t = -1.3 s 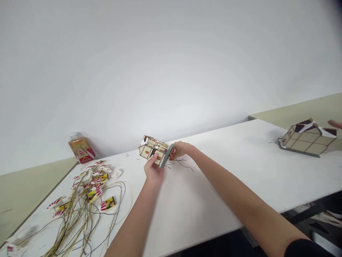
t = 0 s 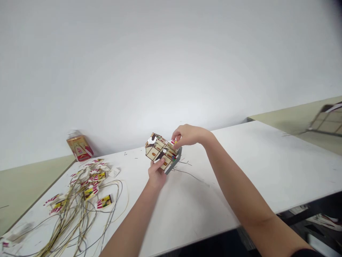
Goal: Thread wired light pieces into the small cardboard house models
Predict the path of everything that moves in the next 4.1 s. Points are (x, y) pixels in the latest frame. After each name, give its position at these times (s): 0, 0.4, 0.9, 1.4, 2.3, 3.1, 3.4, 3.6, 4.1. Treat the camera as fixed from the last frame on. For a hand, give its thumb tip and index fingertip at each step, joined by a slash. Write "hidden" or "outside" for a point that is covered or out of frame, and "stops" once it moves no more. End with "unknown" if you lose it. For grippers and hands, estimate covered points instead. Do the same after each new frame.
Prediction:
small cardboard house model: (162, 152) (162, 152) (162, 152) (163, 153) (165, 154) (170, 157) (170, 158) stops
wired light piece with striped awning: (173, 143) (170, 147) (171, 147) (172, 147) (173, 148) (177, 152) (179, 153) (180, 156) hidden
left hand: (165, 157)/(163, 149) (164, 158)/(162, 148) (165, 159)/(162, 147) (166, 161)/(161, 148) (170, 163)/(163, 151) (176, 169)/(167, 151) (177, 172)/(168, 152) (176, 172)/(169, 153) (175, 172)/(164, 147)
right hand: (175, 149)/(174, 143) (173, 153)/(172, 145) (172, 150)/(172, 147) (173, 150)/(173, 148) (175, 151)/(174, 149) (172, 147)/(167, 150) (173, 148)/(171, 154) (173, 148)/(170, 155) (165, 149)/(166, 157)

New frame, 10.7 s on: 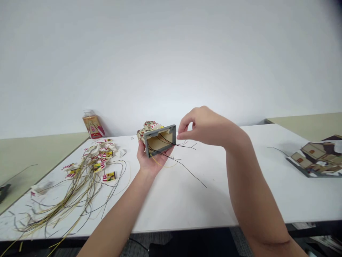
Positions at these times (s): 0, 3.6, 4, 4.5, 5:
small cardboard house model: (157, 138) outside stops
small cardboard house model: (318, 158) (256, 133) (203, 134) (174, 148) (173, 146)
wired light piece with striped awning: hidden hidden (99, 169) (53, 137) (86, 105)
left hand: (140, 137)/(158, 130) (56, 146)/(53, 141) (103, 172)/(108, 163) (65, 141)/(57, 136) (102, 110)/(75, 89)
right hand: (181, 137)/(183, 140) (260, 116)/(293, 106) (197, 128)/(206, 101) (164, 146)/(170, 121) (162, 126)/(168, 113)

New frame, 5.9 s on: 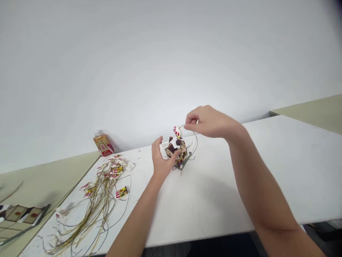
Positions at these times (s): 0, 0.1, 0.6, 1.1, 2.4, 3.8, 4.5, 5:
wired light piece with striped awning: (177, 132) (183, 121) (211, 95) (216, 89) (195, 97) (167, 144) stops
left hand: (178, 151)/(163, 137) (179, 154)/(163, 141) (179, 154)/(172, 149) (176, 149)/(172, 147) (178, 150)/(170, 146) (172, 147)/(169, 147) (169, 148)/(170, 146) (171, 148)/(177, 145)
right hand: (187, 128)/(191, 131) (191, 121)/(196, 125) (207, 100)/(213, 105) (216, 84)/(218, 94) (193, 95)/(197, 101) (173, 139)/(173, 140) (175, 137)/(172, 137) (172, 133)/(172, 135)

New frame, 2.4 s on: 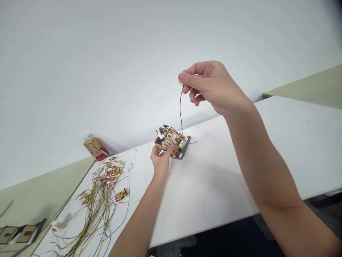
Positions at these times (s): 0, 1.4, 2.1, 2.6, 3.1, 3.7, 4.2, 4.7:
wired light piece with striped awning: (182, 80) (160, 140) (162, 139) (161, 138) (157, 137) (164, 143) (159, 144) (161, 143)
left hand: (173, 145)/(165, 142) (167, 142)/(164, 142) (164, 143)/(165, 142) (165, 143)/(172, 139) (156, 141)/(170, 141) (155, 141)/(168, 140) (159, 141)/(167, 141) (153, 141)/(166, 141)
right hand: (178, 78)/(184, 85) (165, 134)/(166, 134) (168, 131)/(166, 132) (165, 127)/(165, 129) (160, 128)/(160, 128) (172, 139)/(171, 139) (166, 142)/(167, 141) (169, 141)/(170, 140)

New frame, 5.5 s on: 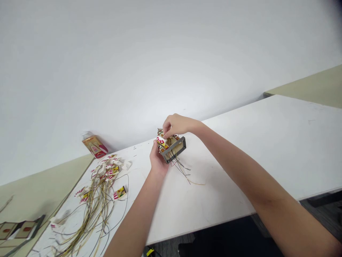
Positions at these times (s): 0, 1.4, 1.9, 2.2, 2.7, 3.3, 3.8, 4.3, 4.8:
left hand: (156, 139)/(166, 136) (158, 141)/(165, 136) (160, 141)/(165, 137) (160, 142)/(164, 137) (161, 141)/(166, 137) (161, 140)/(163, 136) (153, 139)/(164, 135) (157, 138)/(164, 136) (166, 142)/(161, 138)
right hand: (167, 138)/(168, 138) (168, 138)/(165, 137) (167, 141)/(167, 139) (168, 141)/(165, 139) (167, 138)/(164, 140) (164, 145)/(166, 139) (165, 137)/(168, 138) (169, 136)/(166, 134) (170, 140)/(170, 137)

